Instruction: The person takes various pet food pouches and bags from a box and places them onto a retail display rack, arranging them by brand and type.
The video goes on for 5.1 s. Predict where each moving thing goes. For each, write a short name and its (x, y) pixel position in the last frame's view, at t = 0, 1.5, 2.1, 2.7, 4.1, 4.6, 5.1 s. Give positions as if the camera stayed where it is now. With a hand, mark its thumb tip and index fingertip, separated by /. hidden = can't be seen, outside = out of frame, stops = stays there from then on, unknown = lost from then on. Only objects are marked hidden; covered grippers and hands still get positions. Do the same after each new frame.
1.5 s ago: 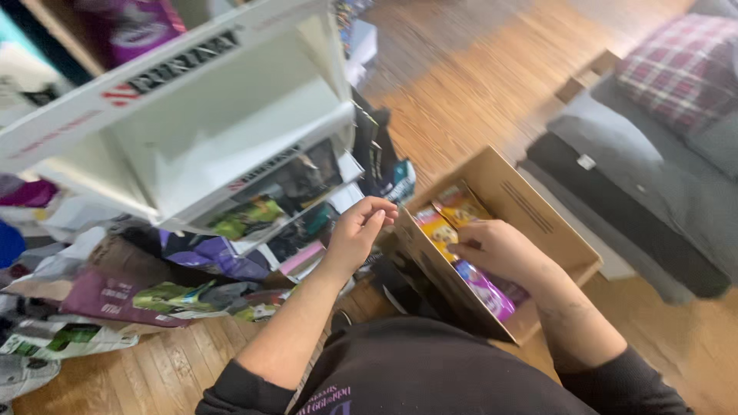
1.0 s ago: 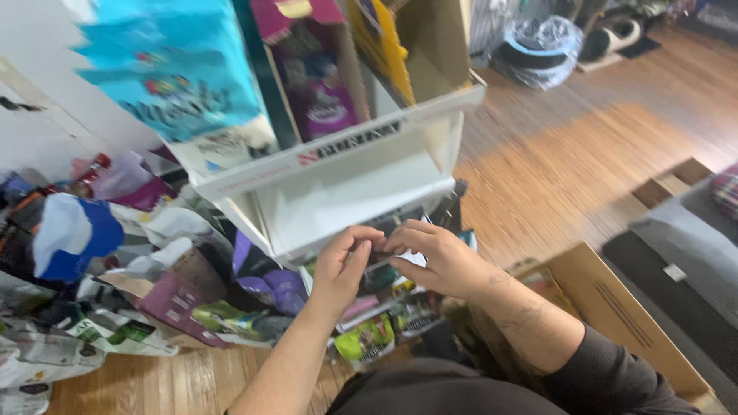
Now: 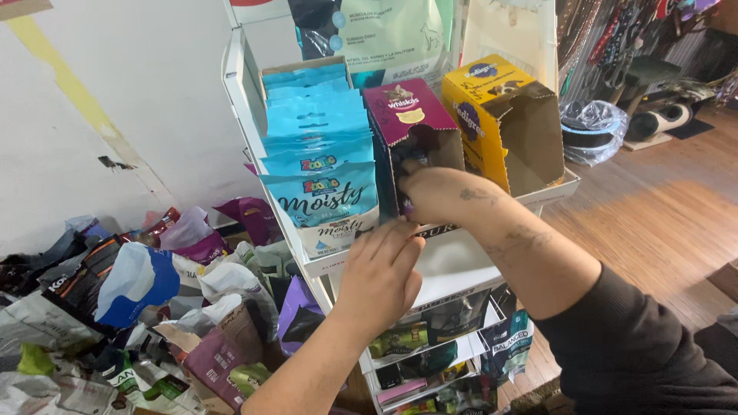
purple Whiskas pouch: (407, 207) (581, 326) outside outside hidden hidden hidden
left hand: (413, 260)/(422, 241) (545, 336)/(557, 336) outside outside/(616, 413) (493, 335)/(501, 314) (422, 257)/(432, 222) (420, 248)/(431, 224)
right hand: (409, 212)/(406, 195) (638, 404)/(626, 392) outside outside (508, 332)/(497, 314) (423, 185)/(419, 183) (395, 158)/(402, 160)

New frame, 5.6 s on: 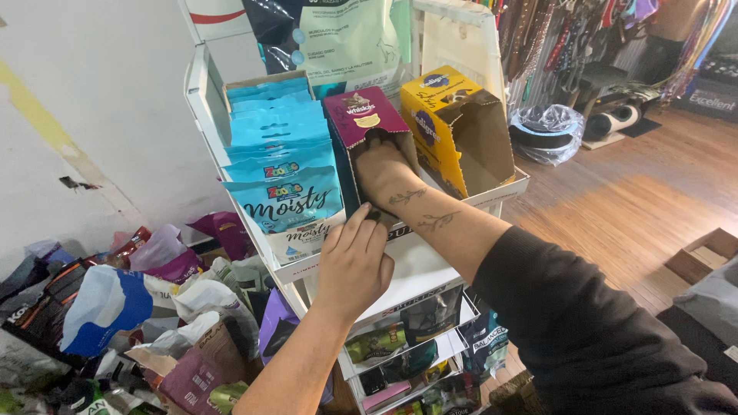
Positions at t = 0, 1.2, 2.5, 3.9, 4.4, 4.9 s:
purple Whiskas pouch: hidden (418, 244) outside hidden hidden hidden
left hand: (379, 249)/(386, 228) (403, 255)/(423, 252) outside (520, 351)/(533, 348) (402, 279)/(407, 266) (394, 258)/(393, 225)
right hand: (362, 172)/(369, 169) (438, 298)/(439, 290) outside (549, 372)/(554, 360) (424, 289)/(421, 278) (390, 205)/(381, 199)

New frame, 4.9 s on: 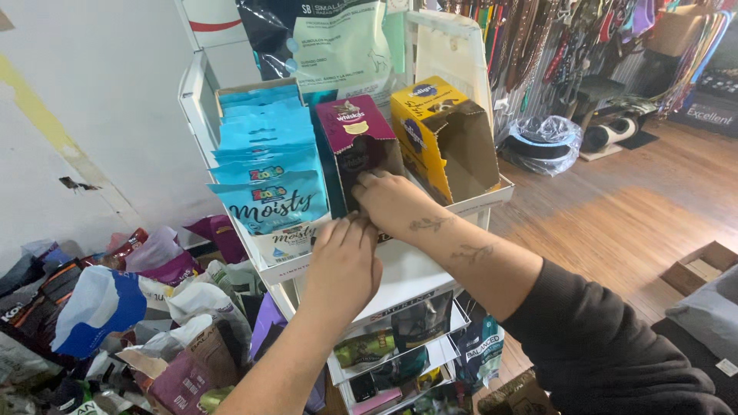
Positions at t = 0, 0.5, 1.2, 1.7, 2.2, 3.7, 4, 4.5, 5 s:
purple Whiskas pouch: (357, 158) hidden hidden hidden hidden (445, 273) (525, 313) outside outside
left hand: (375, 255)/(375, 224) (370, 255)/(373, 227) (370, 252)/(374, 227) (370, 252)/(375, 225) (372, 249)/(375, 226) (439, 294)/(440, 273) (511, 342)/(515, 335) outside outside
right hand: (375, 205)/(367, 199) (353, 176)/(364, 176) (358, 160)/(363, 158) (346, 150)/(353, 150) (356, 180)/(355, 162) (461, 237)/(451, 237) (542, 300)/(557, 266) (694, 407)/(681, 397) outside

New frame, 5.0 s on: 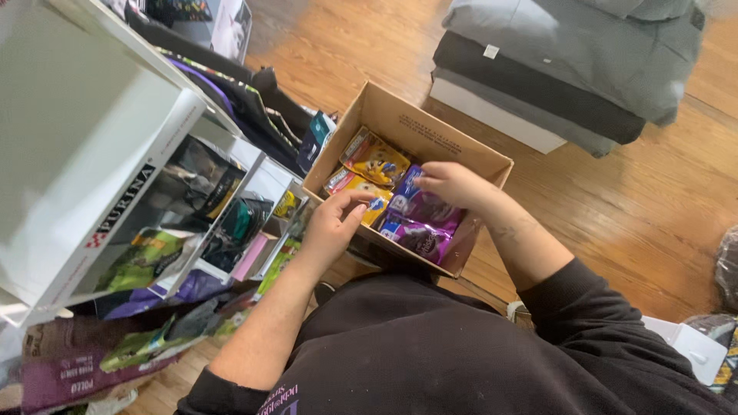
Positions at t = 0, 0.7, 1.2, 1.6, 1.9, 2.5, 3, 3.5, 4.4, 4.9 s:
purple Whiskas pouch: outside outside outside outside outside outside outside outside (426, 174) (420, 204)
left hand: (364, 205)/(374, 195) (334, 217)/(345, 208) (88, 295)/(101, 271) outside outside outside outside (48, 265)/(67, 250) (379, 181)/(378, 158) (371, 192)/(379, 181)
right hand: (418, 184)/(421, 185) (383, 210)/(378, 199) (184, 234)/(181, 223) outside outside outside outside outside (432, 148)/(421, 142) (422, 190)/(433, 181)

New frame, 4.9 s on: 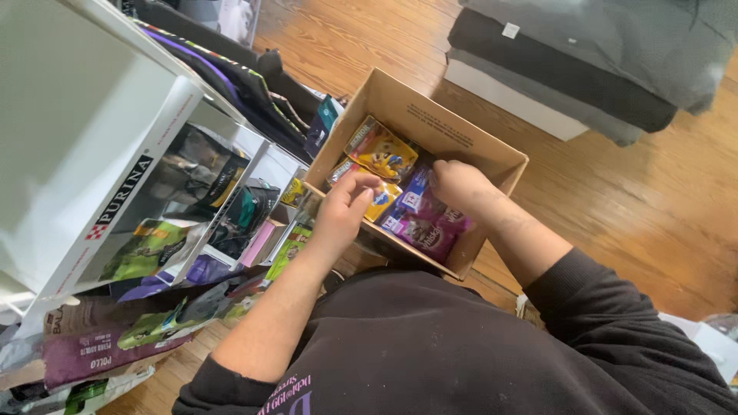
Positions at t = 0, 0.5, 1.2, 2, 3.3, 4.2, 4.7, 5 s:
left hand: (368, 192)/(376, 180) (350, 200)/(366, 195) (122, 314)/(140, 291) outside outside outside outside outside
right hand: (425, 186)/(438, 176) (403, 205)/(407, 181) (203, 270)/(185, 249) outside outside unknown

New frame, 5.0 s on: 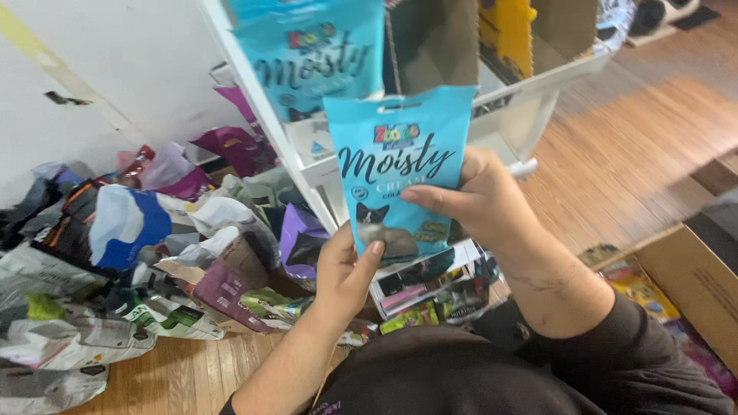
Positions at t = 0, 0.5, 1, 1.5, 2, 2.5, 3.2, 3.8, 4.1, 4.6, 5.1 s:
turquoise Moisty treat bag: (399, 175) (521, 238) outside (656, 318) (619, 317) (678, 284) hidden hidden hidden hidden hidden
turquoise Moisty treat bag: (316, 67) (316, 67) (316, 67) (316, 67) (316, 67) (316, 67) (316, 67) (335, 68) (334, 54) (398, 15) (542, 161)
left hand: (379, 240)/(385, 230) (469, 288)/(478, 275) (553, 285)/(567, 286) (605, 296)/(616, 294) (592, 298)/(602, 293) (542, 263)/(551, 258) (314, 196)/(332, 189) (291, 116)/(283, 112) (290, 102)/(285, 103) (325, 81)/(318, 82) (487, 198)/(475, 172)
right hand: (396, 197)/(399, 180) (517, 250)/(516, 234) outside (658, 317)/(660, 309) (613, 320)/(633, 298) (575, 263)/(578, 260) (399, 107)/(390, 85) (381, 78)/(391, 72) (381, 67)/(393, 66) (463, 4)/outside (588, 150)/(612, 147)

